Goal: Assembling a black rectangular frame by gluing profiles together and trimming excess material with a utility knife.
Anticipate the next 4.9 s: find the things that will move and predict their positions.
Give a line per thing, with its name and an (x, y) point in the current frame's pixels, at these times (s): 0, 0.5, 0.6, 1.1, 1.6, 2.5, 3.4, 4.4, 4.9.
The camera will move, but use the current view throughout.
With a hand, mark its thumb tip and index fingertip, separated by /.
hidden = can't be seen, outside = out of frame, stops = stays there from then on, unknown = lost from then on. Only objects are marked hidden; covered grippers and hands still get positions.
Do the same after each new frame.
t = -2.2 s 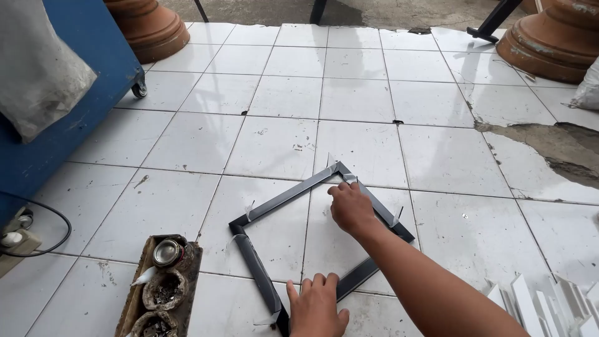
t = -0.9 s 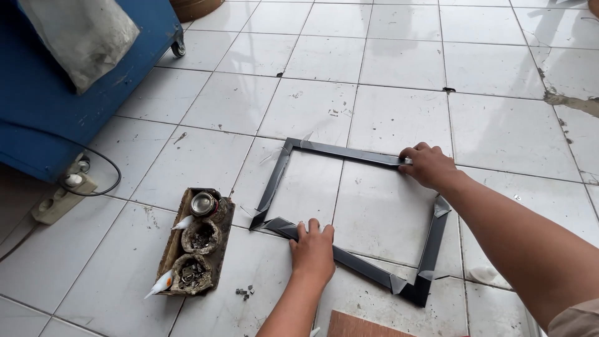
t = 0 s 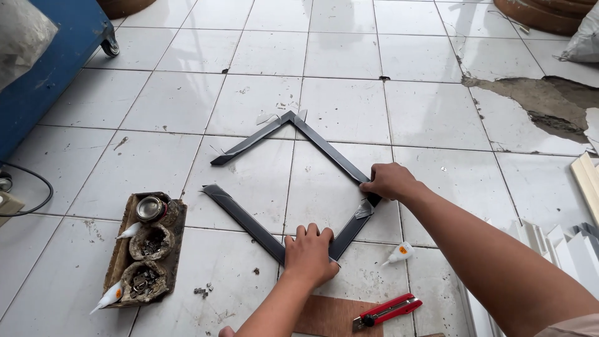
black L-shaped frame half: (255, 227) (250, 192) (247, 196) (245, 198) (244, 196) (256, 218) (241, 217) (245, 205) (245, 205)
black L-shaped frame half: (329, 150) (354, 182) (353, 186) (351, 189) (351, 188) (351, 188) (351, 188) (362, 183) (383, 179)
red utility knife: (388, 311) (388, 311) (388, 311) (388, 311) (388, 311) (388, 311) (380, 335) (446, 270) (462, 248)
left hand: (329, 261)/(328, 239) (274, 251)/(284, 234) (278, 253)/(287, 233) (343, 268)/(338, 242) (344, 261)/(339, 245) (306, 313)/(315, 287) (321, 272)/(336, 258) (359, 245)/(376, 243) (435, 212)/(447, 200)
right hand: (362, 188)/(375, 184) (350, 235)/(368, 239) (349, 240)/(366, 250) (365, 266)/(360, 249) (362, 267)/(363, 244) (354, 303)/(357, 291) outside/(381, 325) (447, 239)/(432, 230) (453, 249)/(457, 232)

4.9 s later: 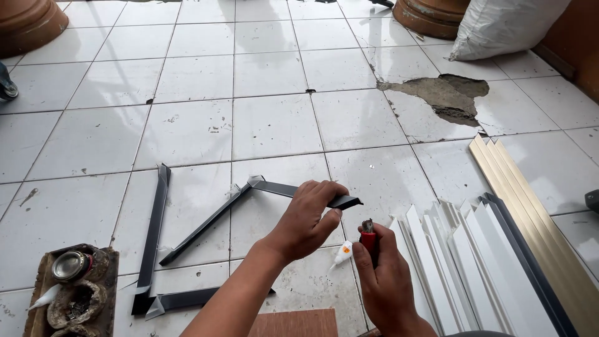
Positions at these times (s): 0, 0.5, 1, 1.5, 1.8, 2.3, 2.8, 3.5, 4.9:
black L-shaped frame half: (283, 190) (280, 189) (278, 189) (279, 190) (278, 190) (278, 189) (278, 189) (275, 192) (264, 215)
red utility knife: (369, 243) (353, 248) (352, 235) (355, 232) (356, 233) (355, 232) (357, 231) (357, 232) (356, 247)
left hand: (333, 215)/(344, 200) (329, 221)/(342, 201) (335, 221)/(346, 202) (334, 216)/(347, 204) (340, 212)/(348, 206) (339, 212)/(347, 204) (345, 211)/(345, 209) (345, 209)/(348, 205) (302, 248)/(302, 247)
right hand: (359, 246)/(364, 229) (344, 246)/(342, 249) (344, 235)/(348, 229) (347, 232)/(351, 225) (347, 232)/(349, 228) (346, 233)/(350, 225) (349, 232)/(352, 225) (349, 230)/(352, 225) (355, 253)/(353, 233)

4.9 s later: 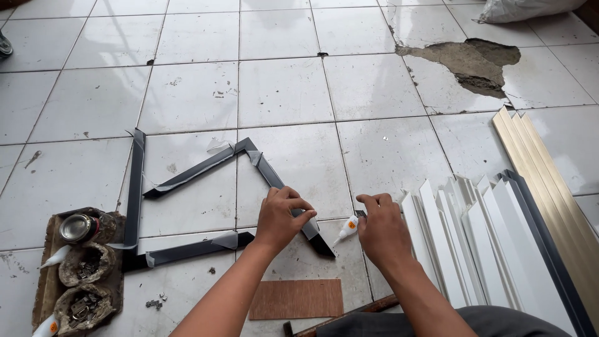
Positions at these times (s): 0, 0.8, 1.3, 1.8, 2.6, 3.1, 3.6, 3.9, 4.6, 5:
black L-shaped frame half: (134, 201) (138, 218) (158, 212) (164, 194) stops
black L-shaped frame half: (273, 180) (280, 186) (277, 173) (276, 165) stops
red utility knife: (363, 215) (358, 244) stops
small white glue bottle: (348, 228) (348, 228) (348, 228) (348, 228) (348, 228) (348, 228) (348, 228) (348, 228) (348, 228) (334, 232)
left hand: (312, 213)/(311, 212) (265, 262)/(260, 247) (285, 261)/(275, 244) (287, 241)/(274, 230) (287, 238)/(274, 227) (285, 237)/(274, 229) (287, 239)/(278, 221) (282, 241)/(288, 210) (284, 239)/(291, 222) (284, 239)/(291, 222)
right hand: (366, 218)/(363, 199) (307, 249)/(325, 243) (289, 228)/(304, 232) (286, 212)/(293, 217) (285, 212)/(297, 221) (284, 212)/(295, 226) (285, 215)/(293, 227) (287, 226)/(298, 233) (351, 222)/(340, 206) (340, 236)/(326, 226)

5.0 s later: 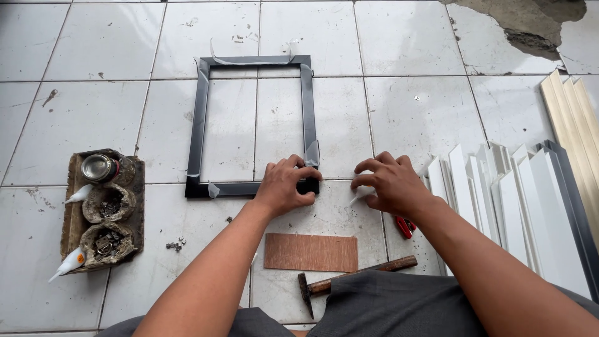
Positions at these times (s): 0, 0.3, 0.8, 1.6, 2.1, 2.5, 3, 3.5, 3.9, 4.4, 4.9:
small white glue bottle: (363, 192) (355, 190) (339, 203) (334, 203) (334, 202) (334, 203) (334, 202) (334, 202) (334, 203) (354, 179) (357, 167)
right hand: (371, 195)/(356, 185) (357, 194)/(345, 190) (344, 211)/(337, 202) (338, 213)/(340, 204) (336, 210)/(339, 203) (336, 210)/(340, 203) (335, 210)/(339, 203) (336, 210)/(339, 203) (336, 209)/(339, 203) (349, 189)/(356, 178) (356, 175)/(361, 149)

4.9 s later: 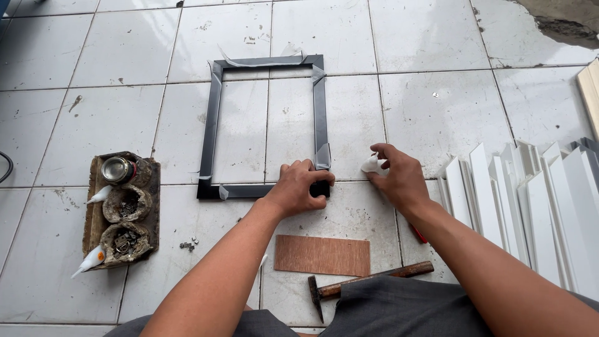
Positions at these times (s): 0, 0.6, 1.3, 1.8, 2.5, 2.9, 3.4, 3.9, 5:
black L-shaped frame half: (210, 137) (208, 140) (206, 138) (208, 142) (208, 141) (211, 137) (229, 136) (238, 130) (232, 128)
black L-shaped frame half: (320, 116) (320, 121) (320, 119) (321, 122) (321, 121) (323, 118) (330, 115) stops
small plywood board: (322, 256) (323, 220) (318, 195) (318, 196) (313, 194) stops
left hand: (323, 198)/(333, 183) (323, 202)/(333, 186) (324, 202)/(334, 187) (325, 204)/(335, 186) (324, 203)/(335, 187) (325, 201)/(333, 186) (325, 199)/(337, 184) (332, 198)/(332, 196) (298, 201)/(299, 175)
right hand: (370, 175)/(375, 148) (347, 228)/(350, 205) (346, 195)/(347, 191) (325, 207)/(337, 197) (342, 228)/(332, 219) (364, 200)/(356, 206) (358, 201)/(374, 223) (362, 209)/(371, 227) (359, 199)/(372, 218)

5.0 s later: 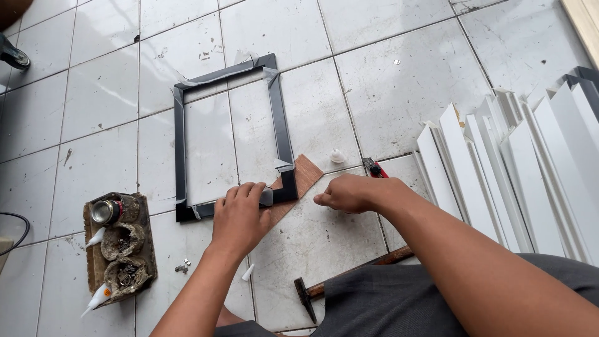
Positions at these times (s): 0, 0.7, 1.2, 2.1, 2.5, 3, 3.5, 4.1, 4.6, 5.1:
black L-shaped frame half: (180, 159) (175, 174) (182, 167) (188, 156) (189, 158) (177, 154) (162, 146) (122, 52) outside outside
black L-shaped frame half: (279, 118) (277, 126) (283, 128) (291, 131) (285, 137) (284, 131) (280, 131) (325, 86) (393, 135) (402, 207)
left hand: (265, 212)/(262, 186) (265, 214)/(271, 196) (271, 213)/(277, 199) (230, 195)/(207, 215) (236, 203)/(209, 219) (219, 203)/(217, 208) (227, 203)/(221, 202) (208, 183)/(195, 163) (221, 184)/(155, 133) (275, 168)/(257, 153)
right hand: (322, 198)/(342, 213) (316, 202)/(324, 211) (307, 203)/(316, 207) (303, 189)/(313, 200) (275, 200)/(309, 209) (280, 187)/(295, 202) (271, 186)/(280, 192) (265, 184)/(276, 178) (253, 178)/(271, 178) (256, 183)/(269, 187)

